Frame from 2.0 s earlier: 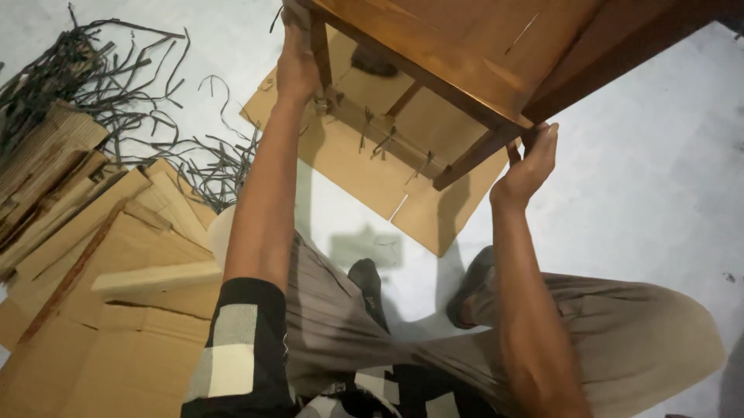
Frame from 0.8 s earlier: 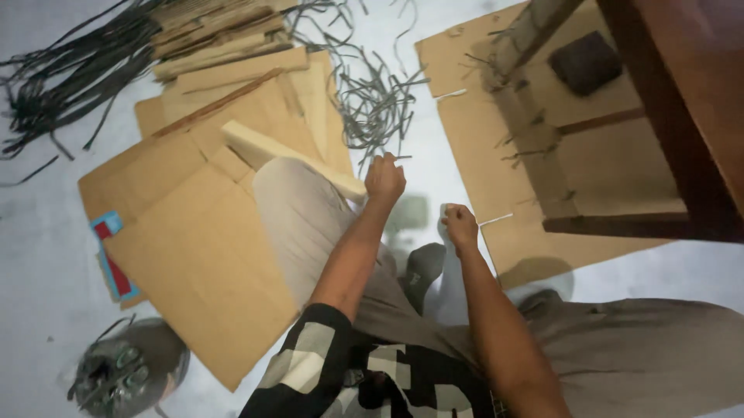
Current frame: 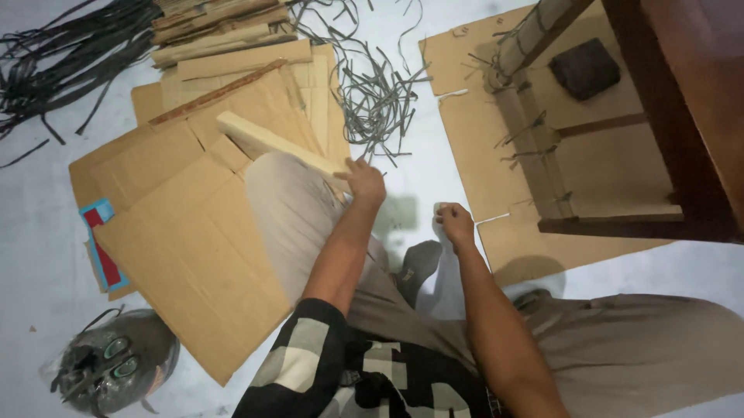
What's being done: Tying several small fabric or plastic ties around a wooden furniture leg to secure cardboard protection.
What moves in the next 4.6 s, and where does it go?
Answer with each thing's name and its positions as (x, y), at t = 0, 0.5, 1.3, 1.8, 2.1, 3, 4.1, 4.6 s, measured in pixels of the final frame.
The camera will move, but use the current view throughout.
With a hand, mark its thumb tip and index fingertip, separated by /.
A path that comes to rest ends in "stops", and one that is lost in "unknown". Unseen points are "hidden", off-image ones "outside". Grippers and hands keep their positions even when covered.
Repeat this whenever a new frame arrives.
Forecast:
folded cardboard strip: (287, 149) (363, 159) (512, 161) (592, 195) (687, 269) (694, 253) (640, 216) (601, 192)
left hand: (372, 176)/(369, 172) (426, 159)/(434, 151) (502, 147)/(501, 149) (541, 189)/(542, 181) (610, 247)/(616, 232) (634, 220)/(630, 202) (617, 225)/(578, 220) (553, 213)/(551, 170)
right hand: (443, 209)/(439, 209) (437, 197)/(438, 186) (490, 173)/(494, 159) (557, 210)/(567, 200) (623, 266)/(638, 253) (656, 242)/(664, 242) (566, 202)/(610, 202) (543, 191)/(598, 196)

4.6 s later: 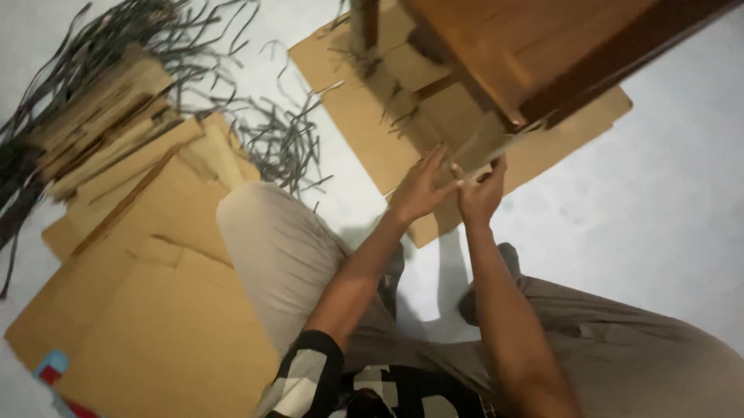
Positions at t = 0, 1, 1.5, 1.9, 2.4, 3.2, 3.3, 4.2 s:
thin dark tie: hidden hidden (421, 191) (439, 234) (484, 200) (502, 162) (501, 162) (500, 155)
left hand: (459, 182)/(444, 146) (320, 179)/(308, 171) (425, 222)/(428, 225) (424, 254)/(428, 257) (440, 208)/(439, 198) (483, 158)/(484, 130) (473, 171)/(473, 139) (454, 123)/(440, 110)
right hand: (449, 165)/(495, 150) (421, 216)/(438, 214) (438, 187)/(425, 191) (449, 195)/(448, 200) (506, 198)/(505, 208) (486, 160)/(500, 133) (478, 160)/(504, 129) (475, 147)/(496, 133)

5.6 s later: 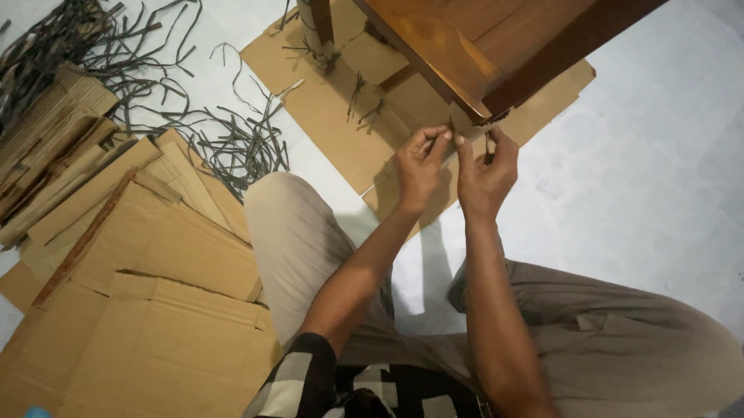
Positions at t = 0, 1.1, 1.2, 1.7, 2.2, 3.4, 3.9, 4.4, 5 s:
thin dark tie: (484, 144) hidden hidden (448, 129) (485, 131) (465, 134) (463, 143) (457, 142) (459, 149)
left hand: (445, 135)/(448, 131) (441, 139)/(440, 136) (443, 138)/(447, 133) (444, 149)/(440, 142) (443, 148)/(446, 147) (457, 152)/(460, 151) (464, 158)/(463, 155) (463, 161)/(460, 158) (458, 166)/(456, 164)
right hand: (461, 137)/(492, 130) (413, 127)/(415, 130) (411, 124)/(416, 123) (427, 138)/(425, 130) (481, 155)/(479, 141) (464, 166)/(462, 135) (456, 159)/(442, 149) (443, 169)/(440, 182) (471, 167)/(467, 162)

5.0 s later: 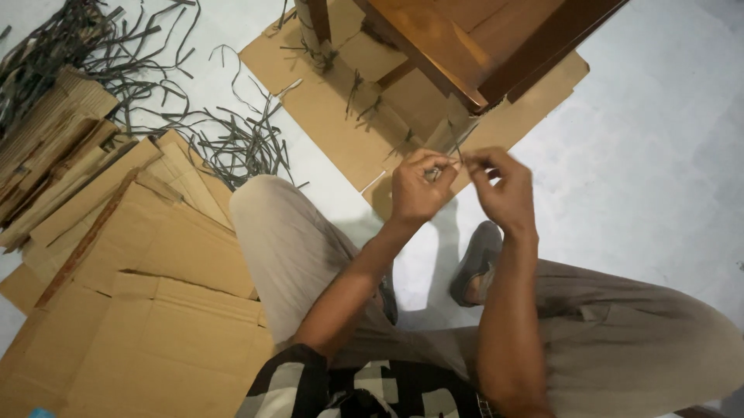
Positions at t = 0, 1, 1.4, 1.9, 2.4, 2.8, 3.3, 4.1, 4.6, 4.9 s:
thin dark tie: (457, 150) (449, 139) (454, 136) (456, 137) (453, 140) (457, 136) (459, 129) (458, 134) stops
left hand: (457, 168)/(454, 166) (438, 144)/(449, 150) (431, 135)/(450, 138) (450, 139)/(456, 139) (449, 150)/(449, 146) (441, 144)/(441, 148) (430, 140)/(433, 146) (430, 154)/(436, 152) (447, 148)/(452, 144) (454, 137)/(453, 138)
right hand: (469, 168)/(466, 164) (458, 149)/(459, 143) (462, 146)/(462, 147) (468, 142)/(468, 138) (465, 153)/(463, 148) (481, 139)/(483, 135) (489, 124)/(490, 127) (470, 146)/(469, 137) (456, 146)/(455, 139) (459, 146)/(455, 146)

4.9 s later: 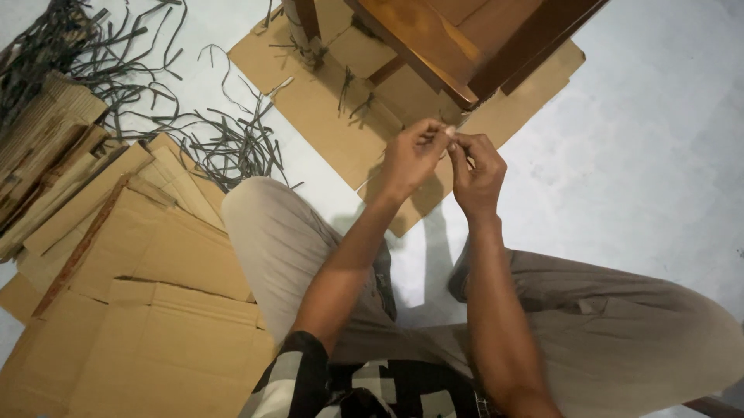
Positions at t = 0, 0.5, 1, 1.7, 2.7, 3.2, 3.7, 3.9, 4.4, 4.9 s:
left hand: (447, 132)/(447, 133) (448, 133)/(450, 137) (449, 134)/(450, 136) (449, 141)/(444, 135) (454, 119)/(455, 116) (453, 118)/(455, 114) (450, 129)/(446, 124) stops
right hand: (452, 141)/(449, 141) (456, 143)/(458, 142) (457, 142)/(459, 134) (448, 150)/(446, 139) (450, 151)/(448, 154) (447, 156)/(443, 157) (469, 138)/(462, 135) (459, 134)/(457, 135) (462, 137)/(459, 142) (449, 147)/(446, 150)

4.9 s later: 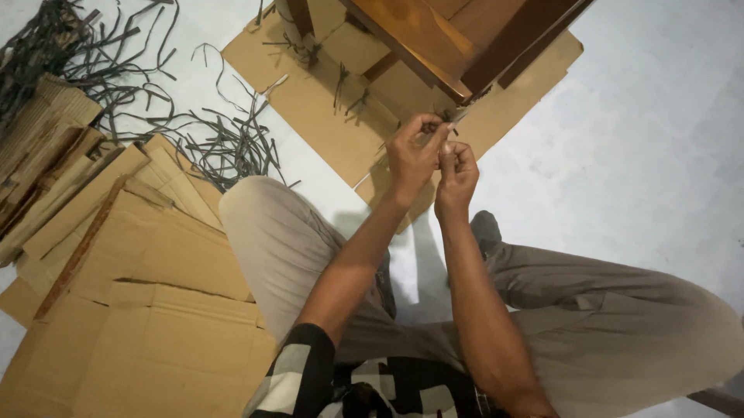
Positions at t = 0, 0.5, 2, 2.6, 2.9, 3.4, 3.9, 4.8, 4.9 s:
folded cardboard strip: (445, 111) (445, 111) (445, 111) (445, 111) (445, 111) (445, 111) (445, 111) (445, 111) (431, 122)
thin dark tie: hidden hidden hidden hidden (284, 165) (288, 167) (379, 158) (453, 166) (453, 164)
left hand: (448, 126)/(441, 125) (451, 126)/(443, 125) (436, 151)/(427, 152) (361, 176)/(360, 176) (317, 194)/(309, 187) (311, 195)/(302, 183) (388, 198)/(385, 194) (408, 128)/(413, 108) (413, 116)/(423, 99)
right hand: (445, 147)/(442, 150) (442, 156)/(437, 156) (432, 176)/(429, 178) (382, 197)/(382, 201) (371, 207)/(371, 208) (375, 209)/(373, 211) (400, 182)/(393, 188) (475, 121)/(471, 119) (458, 116)/(457, 119)

